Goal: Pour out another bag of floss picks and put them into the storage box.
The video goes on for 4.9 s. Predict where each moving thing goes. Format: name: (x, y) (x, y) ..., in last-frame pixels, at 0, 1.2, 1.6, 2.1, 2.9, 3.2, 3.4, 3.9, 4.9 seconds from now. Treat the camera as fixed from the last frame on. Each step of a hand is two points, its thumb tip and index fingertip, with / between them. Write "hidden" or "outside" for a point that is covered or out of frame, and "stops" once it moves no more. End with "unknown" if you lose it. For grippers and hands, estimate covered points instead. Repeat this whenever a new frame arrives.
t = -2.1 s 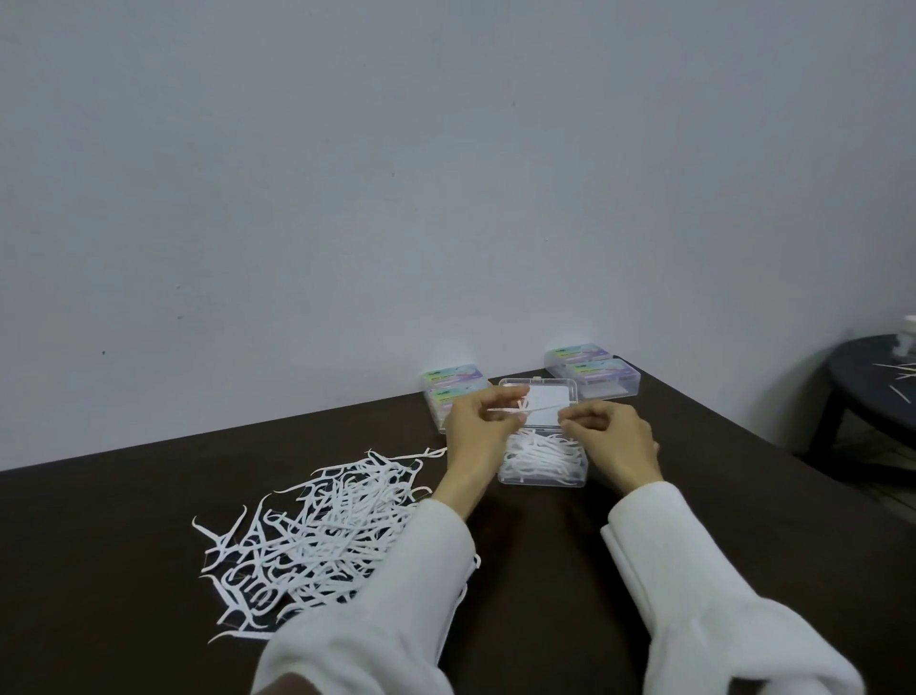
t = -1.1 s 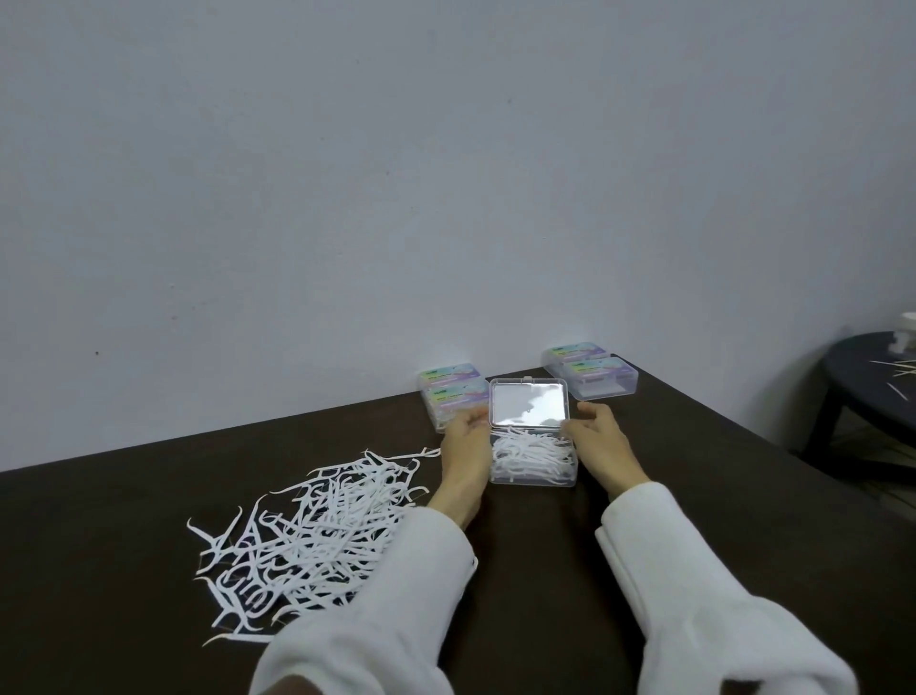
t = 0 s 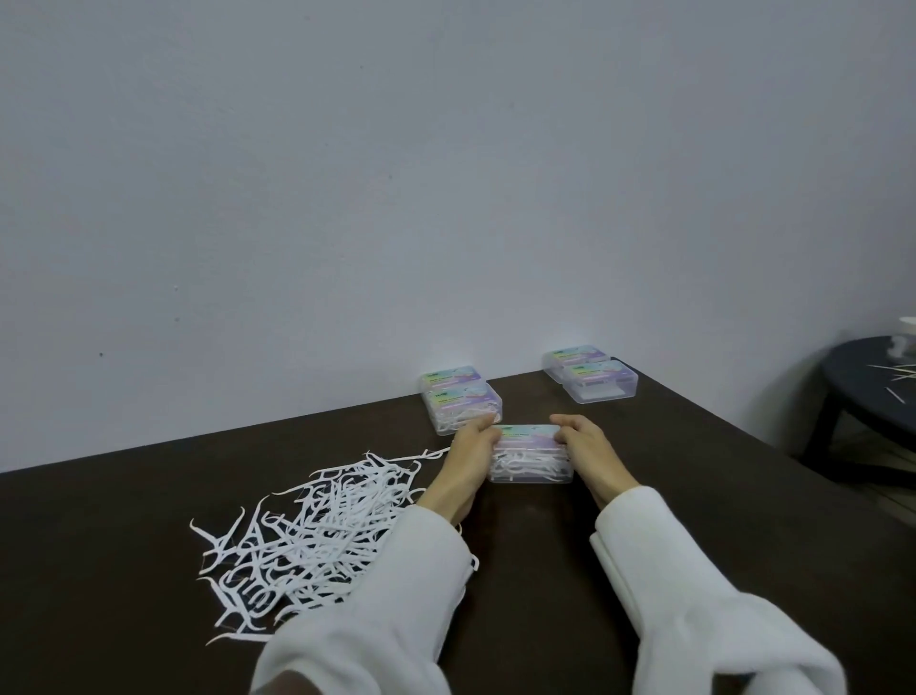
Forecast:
left hand: (496, 435)/(499, 419) (473, 414)/(465, 414) (493, 445)/(479, 428) (482, 453)/(478, 434) (474, 445)/(489, 429) (481, 448)/(504, 428) (482, 445)/(511, 426) (380, 499)/(398, 481) (335, 539)/(344, 524)
right hand: (557, 432)/(548, 418) (523, 407)/(546, 414) (579, 404)/(580, 402) (536, 429)/(541, 433) (545, 447)/(527, 436) (548, 445)/(528, 440) (547, 442)/(527, 440) (435, 504)/(416, 476) (406, 524)/(398, 511)

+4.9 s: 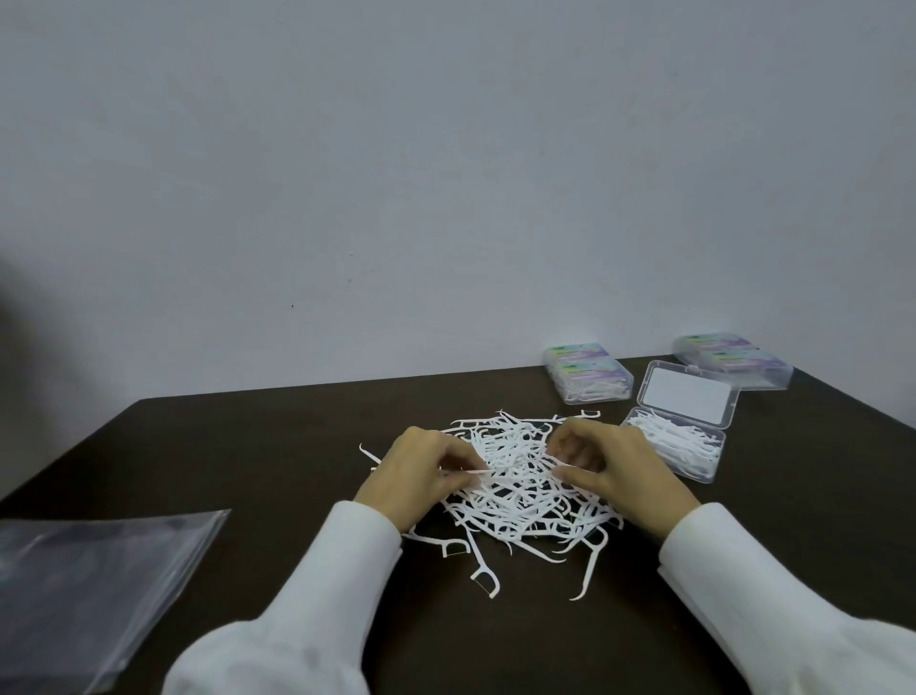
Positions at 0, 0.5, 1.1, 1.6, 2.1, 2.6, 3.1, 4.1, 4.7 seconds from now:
white floss pick: (472, 471) (479, 426) (475, 435) (480, 412) (588, 405) (638, 391) (658, 389) hidden hidden
white floss pick: (555, 461) (551, 470) (554, 501) (568, 455) (690, 409) (685, 407) (699, 409) (707, 409) hidden
left hand: (484, 475)/(491, 464) (470, 442)/(472, 426) (469, 443)/(471, 427) (473, 434)/(475, 417) (585, 411)/(583, 397) (624, 398)/(623, 386) (645, 399)/(644, 385) (612, 389)/(624, 374) (629, 444)/(632, 393)
right hand: (547, 473)/(545, 458) (525, 486)/(523, 480) (526, 510)/(526, 500) (546, 459)/(541, 455) (685, 405)/(677, 396) (674, 408)/(667, 400) (681, 410)/(676, 399) (720, 405)/(723, 390) (688, 454)/(685, 421)

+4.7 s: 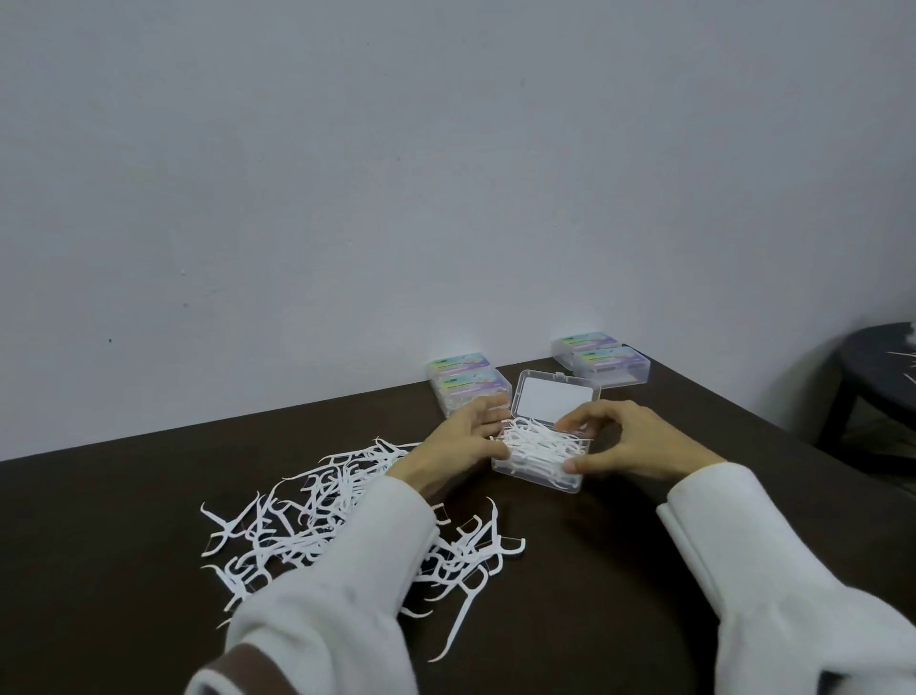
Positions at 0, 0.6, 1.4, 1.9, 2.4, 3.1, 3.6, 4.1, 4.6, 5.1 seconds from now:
left hand: (505, 459)/(508, 404) (503, 453)/(504, 417) (497, 463)/(506, 426) (473, 413)/(472, 399) (502, 417)/(501, 402) (544, 448)/(520, 412) (527, 417)/(519, 392) (514, 422)/(525, 413) (494, 417)/(505, 399) (500, 430)/(518, 411)
right hand: (559, 464)/(555, 429) (570, 450)/(563, 429) (566, 447)/(560, 431) (568, 441)/(560, 432) (570, 438)/(563, 432) (573, 441)/(570, 432) (565, 432)/(563, 423) (558, 452)/(560, 427) (595, 422)/(585, 420) (588, 432)/(577, 432)

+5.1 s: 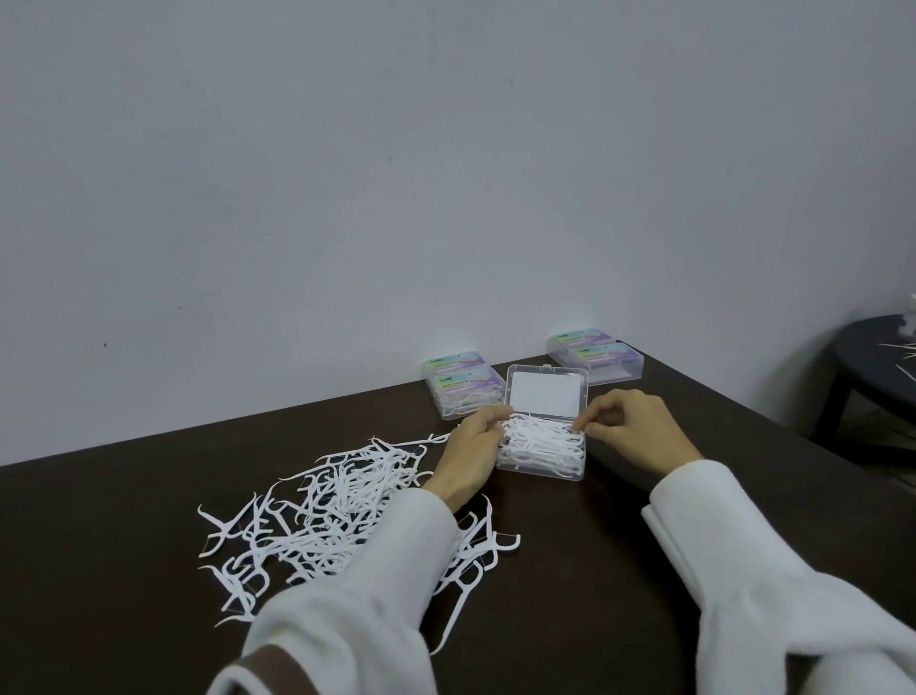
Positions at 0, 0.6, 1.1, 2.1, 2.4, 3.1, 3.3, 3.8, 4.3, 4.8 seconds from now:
left hand: (496, 427)/(513, 408) (503, 403)/(459, 389) (506, 426)/(493, 403) (525, 444)/(504, 400) (525, 439)/(512, 393) (520, 435)/(513, 396) (523, 436)/(515, 395) (519, 433)/(526, 398) (522, 435)/(532, 401) (532, 443)/(533, 395)
right hand: (582, 427)/(571, 427) (573, 399)/(561, 392) (562, 421)/(558, 399) (569, 416)/(571, 407) (573, 414)/(573, 407) (572, 407)/(569, 397) (571, 412)/(570, 396) (568, 412)/(567, 399) (565, 411)/(549, 407) (550, 446)/(544, 410)

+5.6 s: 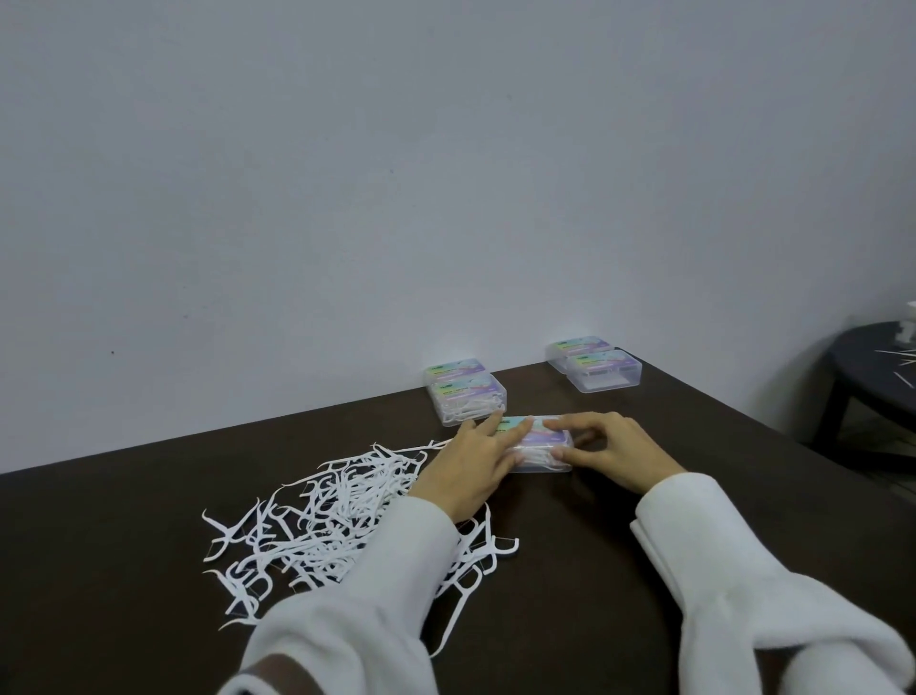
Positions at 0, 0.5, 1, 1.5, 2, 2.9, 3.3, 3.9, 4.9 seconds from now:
clear plastic floss pick box: (531, 444) (529, 444) (531, 444) (540, 399) (517, 358) (512, 366) stops
empty clear plastic box: (604, 370) (604, 370) (604, 370) (604, 370) (604, 370) (606, 364) (579, 394) (525, 432) (492, 414)
left hand: (522, 446)/(531, 406) (526, 466)/(517, 414) (522, 457)/(520, 405) (526, 413)/(518, 364) (456, 381)/(471, 381) (475, 367)/(480, 365) (501, 388)/(509, 381) (458, 432)/(473, 412) (469, 457)/(474, 430)
right hand: (550, 450)/(540, 418) (548, 444)/(540, 418) (549, 431)/(541, 417) (555, 395)/(564, 390) (534, 344)/(552, 342) (558, 364)/(567, 345) (546, 390)/(559, 369) (517, 450)/(520, 402) (474, 443)/(509, 381)

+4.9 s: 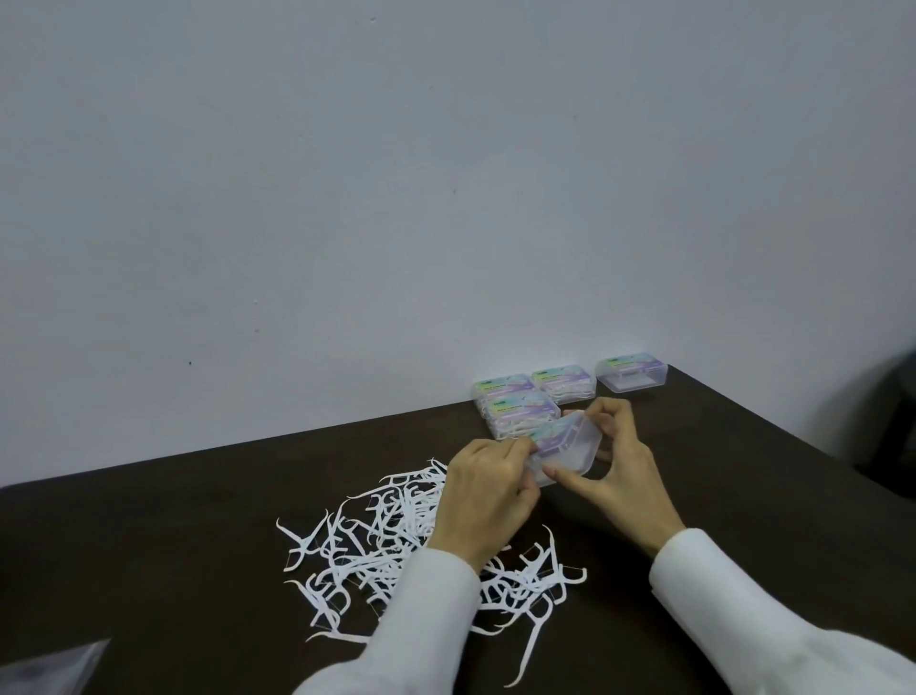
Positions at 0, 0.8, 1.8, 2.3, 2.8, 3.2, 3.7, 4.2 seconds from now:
empty clear plastic box: (563, 446) (558, 444) (568, 466) stops
small bunch of white floss picks: hidden hidden hidden hidden hidden hidden (502, 527) (527, 524)
left hand: (533, 482)/(539, 456) (537, 482)/(534, 452) (482, 479)/(494, 444) (409, 618)/(416, 543) (417, 574)/(417, 530) (392, 565)/(399, 542) (386, 543)/(393, 535) (380, 514)/(385, 504)
right hand: (541, 471)/(578, 411) (539, 470)/(568, 423) (581, 503)/(586, 465) (527, 616)/(505, 549) (456, 569)/(462, 531) (458, 554)/(440, 531) (482, 546)/(472, 530) (490, 538)/(487, 520)

